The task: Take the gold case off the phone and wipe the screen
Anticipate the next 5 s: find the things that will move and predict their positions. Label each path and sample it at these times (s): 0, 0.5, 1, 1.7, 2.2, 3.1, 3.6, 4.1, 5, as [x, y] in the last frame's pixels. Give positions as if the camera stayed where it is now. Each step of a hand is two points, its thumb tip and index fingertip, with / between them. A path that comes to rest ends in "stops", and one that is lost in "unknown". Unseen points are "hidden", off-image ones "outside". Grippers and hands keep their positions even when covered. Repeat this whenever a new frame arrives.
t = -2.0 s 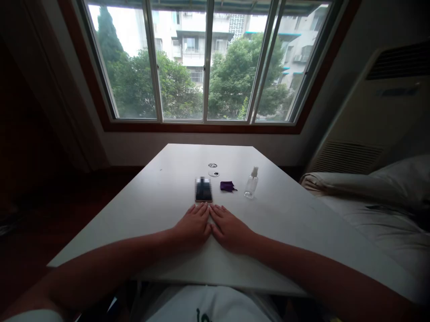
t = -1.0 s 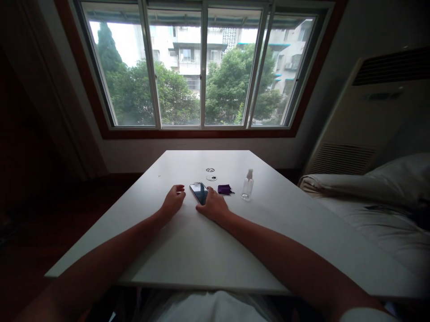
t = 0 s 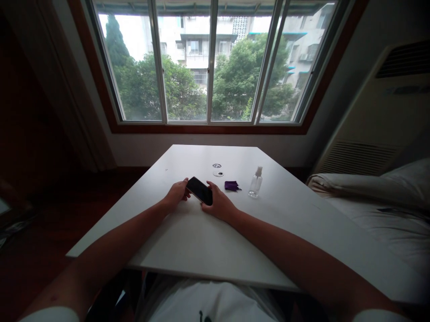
black smartphone: [200, 191] [202, 191] [202, 190] [197, 197] [196, 197] [203, 189] [206, 188] [205, 190] [229, 193]
gold phone case: [200, 192] [202, 192] [201, 192] [196, 200] [196, 200] [196, 190] [200, 190] [198, 194] [197, 204]
right hand: [203, 205]/[207, 181] [206, 205]/[208, 181] [206, 205]/[208, 182] [205, 211]/[200, 187] [205, 211]/[199, 188] [204, 204]/[207, 180] [200, 197]/[206, 181] [201, 201]/[204, 179] [221, 174]/[228, 174]

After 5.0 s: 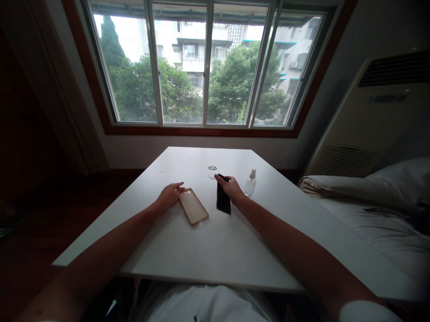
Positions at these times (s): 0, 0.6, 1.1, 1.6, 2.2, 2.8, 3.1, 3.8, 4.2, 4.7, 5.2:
gold phone case: [193, 207] [191, 199] [191, 195] stops
left hand: [184, 187]/[185, 183] [201, 214]/[203, 199] [199, 208]/[202, 196] [200, 208]/[203, 197] [195, 196]/[196, 190] [191, 193]/[191, 190] [197, 202]/[197, 196] [199, 203]/[199, 199] [199, 204]/[199, 199] [198, 202]/[199, 197] [198, 200]/[198, 195]
right hand: [216, 176]/[223, 176] [220, 183]/[222, 178] [224, 185]/[227, 181] [223, 186]/[226, 182] [219, 185]/[222, 184] [219, 184]/[222, 183] [218, 185]/[218, 182] [206, 200]/[210, 191] [210, 198]/[212, 190] stops

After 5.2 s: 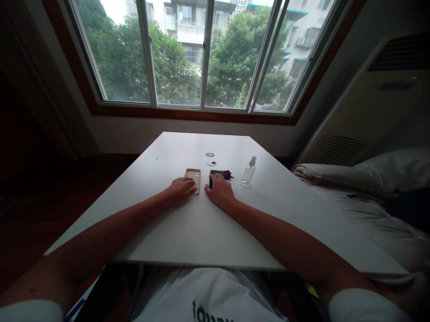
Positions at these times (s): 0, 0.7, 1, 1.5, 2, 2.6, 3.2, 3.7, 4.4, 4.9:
left hand: [196, 189]/[196, 183] [197, 189]/[196, 182] [197, 190]/[196, 182] [197, 190]/[196, 182] [198, 190]/[196, 182] [199, 194]/[197, 187] stops

